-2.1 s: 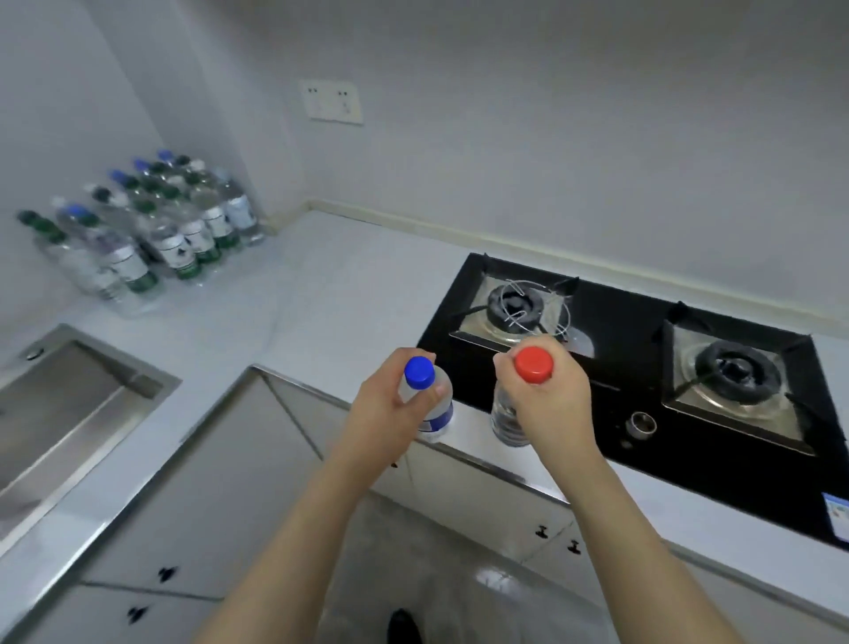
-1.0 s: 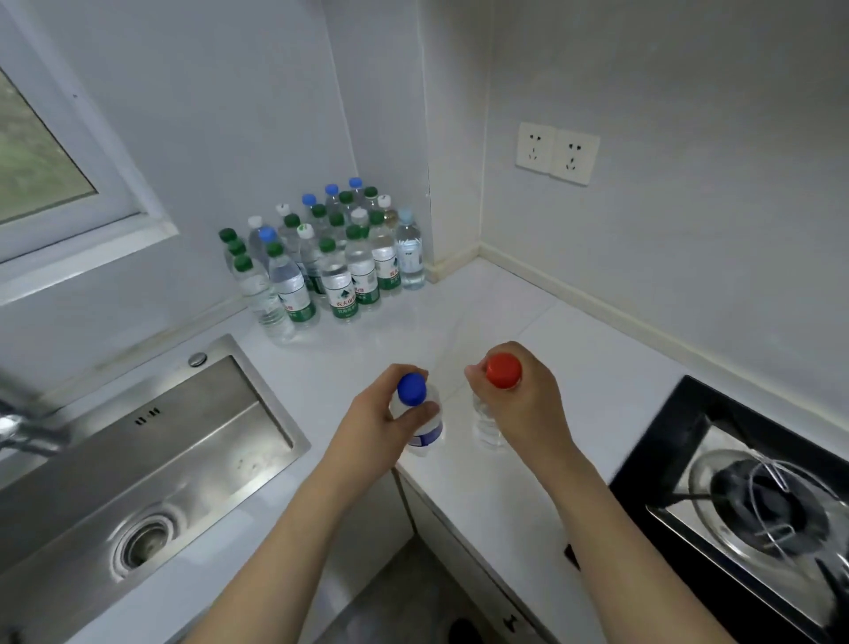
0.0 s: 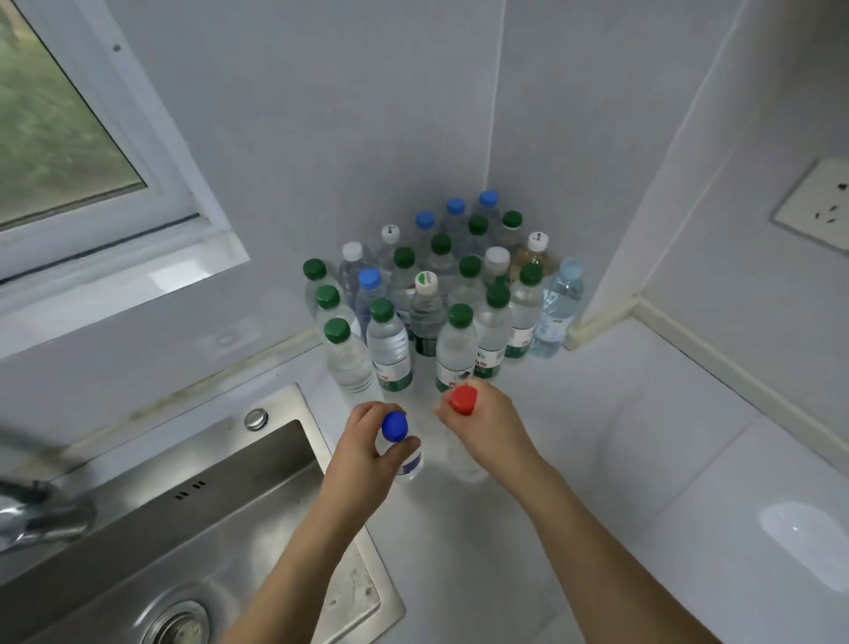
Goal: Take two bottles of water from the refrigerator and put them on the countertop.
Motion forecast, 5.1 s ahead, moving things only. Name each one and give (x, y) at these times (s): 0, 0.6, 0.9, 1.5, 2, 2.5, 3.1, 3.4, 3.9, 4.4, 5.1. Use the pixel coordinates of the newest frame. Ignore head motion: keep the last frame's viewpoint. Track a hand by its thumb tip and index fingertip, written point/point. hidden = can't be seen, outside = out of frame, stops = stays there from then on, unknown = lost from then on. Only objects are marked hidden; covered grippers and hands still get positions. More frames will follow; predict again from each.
small water bottle with blue cap and blue label: (401, 447) (372, 435) (375, 432) (377, 410) (377, 404) (380, 413) (380, 413) (380, 413) hidden hidden hidden
clear water bottle with red cap: (464, 434) (418, 393) (429, 396) (420, 385) (419, 382) (414, 385) (414, 385) (414, 385) hidden hidden hidden
left hand: (416, 437)/(408, 418) (391, 423)/(370, 411) (392, 417)/(375, 416) (392, 395)/(376, 393) (393, 392)/(378, 389) (394, 412)/(368, 404) (656, 514)/(620, 448) (818, 633)/(786, 552) outside unknown
right hand: (435, 402)/(446, 401) (401, 383)/(418, 368) (407, 418)/(419, 408) (407, 412)/(412, 413) (409, 413)/(418, 416) (456, 445)/(475, 417) (721, 590)/(746, 538) outside outside unknown

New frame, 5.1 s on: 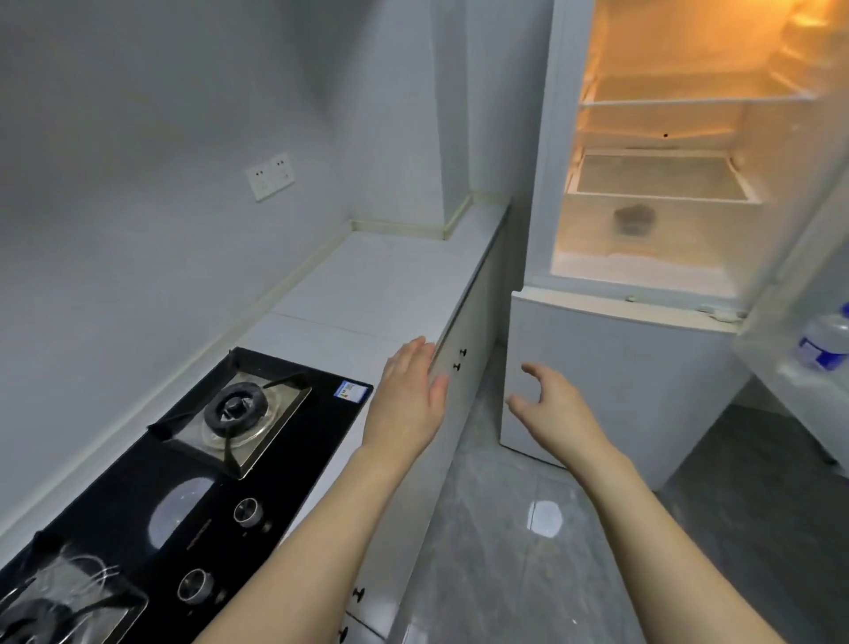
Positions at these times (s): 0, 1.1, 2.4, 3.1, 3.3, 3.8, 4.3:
small water bottle with blue cap and blue label: (825, 341) (825, 341) (834, 344) (693, 269) (627, 276) (455, 352) (227, 541)
purple-tinted water bottle: hidden outside outside (847, 259) (763, 255) (573, 316) (348, 474)
left hand: (441, 372)/(431, 341) (663, 279)/(658, 263) outside (696, 253)/(695, 242) (639, 258)/(624, 249) (457, 338)/(448, 327) (205, 540)/(180, 536)
right hand: (512, 393)/(522, 362) (753, 300)/(770, 284) outside (816, 252)/(826, 254) (737, 248)/(749, 243) (556, 296)/(571, 285) (320, 447)/(331, 433)

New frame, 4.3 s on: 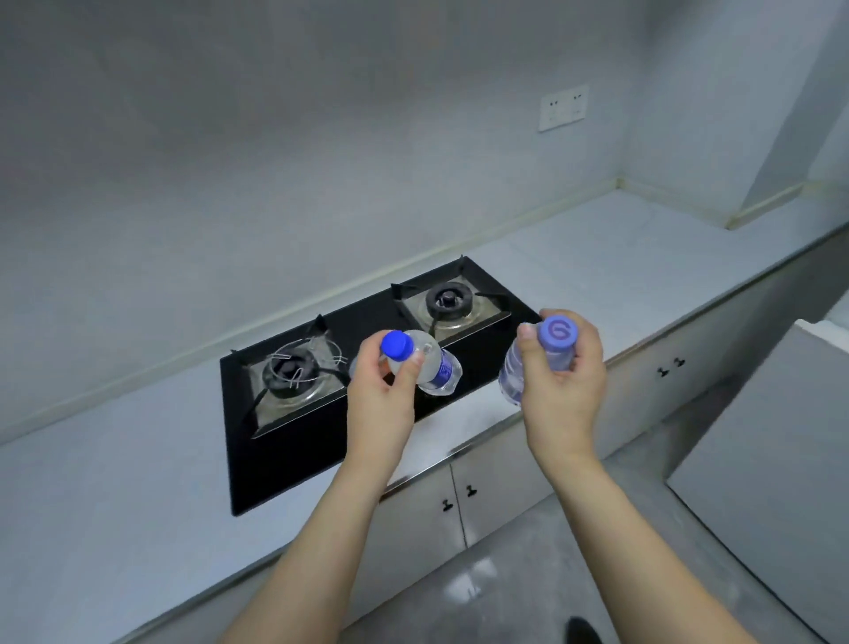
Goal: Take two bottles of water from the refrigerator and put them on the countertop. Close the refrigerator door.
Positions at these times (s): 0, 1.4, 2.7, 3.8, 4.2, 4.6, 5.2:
small water bottle with blue cap and blue label: (426, 364) (169, 353) outside outside outside stops
purple-tinted water bottle: (535, 361) (225, 316) outside outside stops
left hand: (420, 349)/(411, 334) (153, 346)/(140, 339) outside outside outside outside outside
right hand: (525, 327)/(541, 318) (196, 292)/(208, 283) outside outside outside outside outside/(5, 375)

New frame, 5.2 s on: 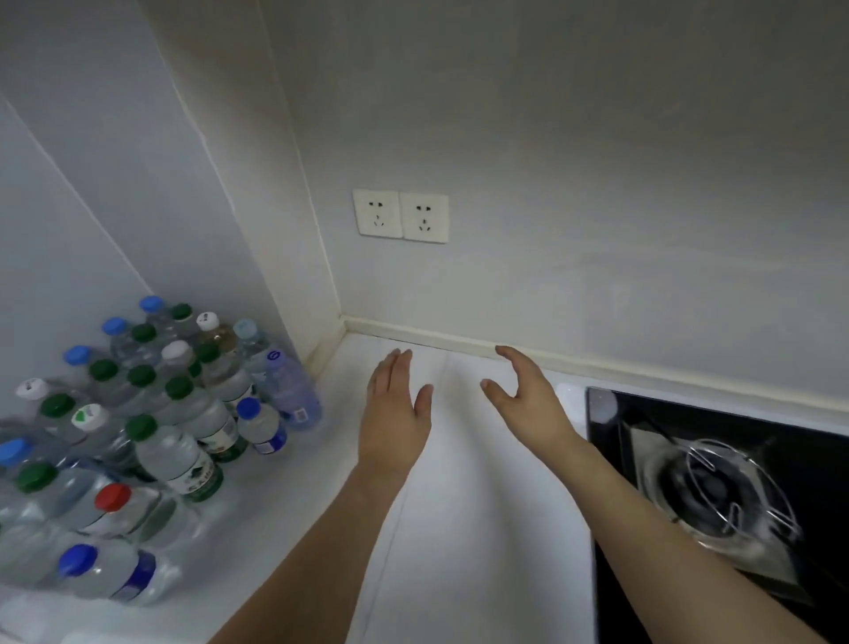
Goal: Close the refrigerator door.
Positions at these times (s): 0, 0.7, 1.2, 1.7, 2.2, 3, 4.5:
left hand: (426, 383)/(403, 351) (819, 487)/(801, 432) outside unknown
right hand: (486, 378)/(499, 342) outside outside unknown

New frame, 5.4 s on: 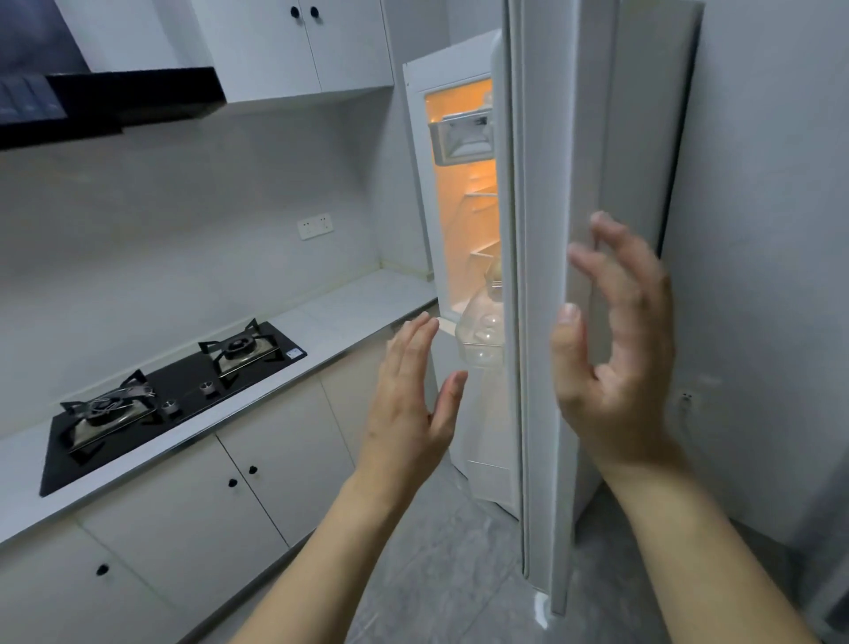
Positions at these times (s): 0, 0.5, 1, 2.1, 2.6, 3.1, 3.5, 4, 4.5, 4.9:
white upper refrigerator door: (544, 279) (527, 279) (502, 271) (431, 223) (413, 218) (420, 207) (426, 206) (439, 196) (460, 190) (485, 179)
left hand: (457, 369)/(432, 321) (512, 384)/(482, 329) (469, 377)/(424, 320) (354, 320)/(322, 275) (344, 278)/(310, 252) (354, 245)/(317, 231) (359, 235)/(325, 221) (373, 218)/(345, 205) (395, 204)/(373, 193) (421, 194)/(406, 185)
right hand: (570, 299)/(568, 248) (547, 291)/(561, 236) (488, 298)/(497, 246) (371, 268)/(390, 218) (374, 258)/(385, 211) (389, 240)/(395, 199) (390, 234)/(394, 197) (400, 221)/(403, 190) (418, 211)/(419, 182) (438, 201)/(439, 175)

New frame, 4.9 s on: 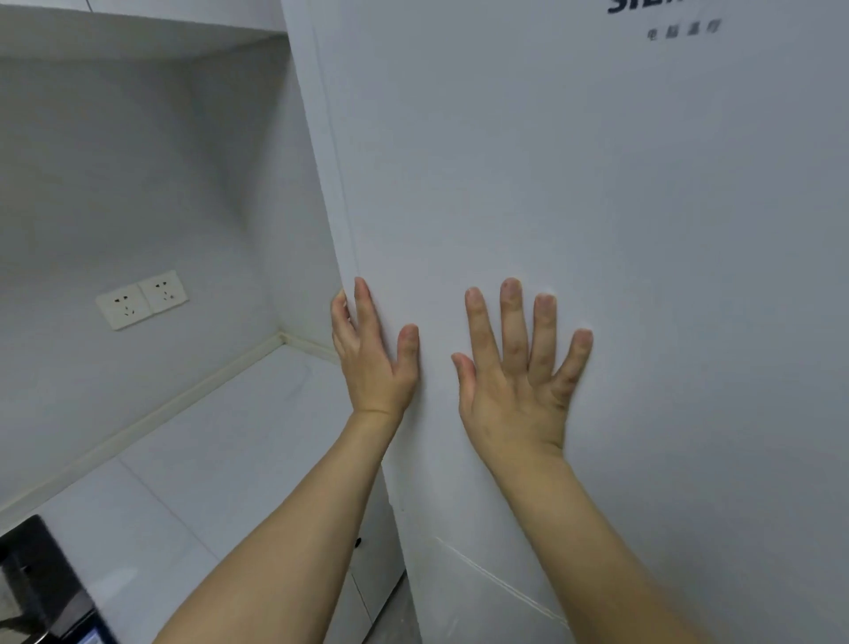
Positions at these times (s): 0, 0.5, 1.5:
white upper refrigerator door: (597, 292) (591, 297) (666, 342)
left hand: (410, 316)/(360, 280) (406, 313)/(361, 280) (385, 367)/(339, 312)
right hand: (468, 346)/(488, 289) (468, 343)/(486, 289) (484, 394)/(514, 297)

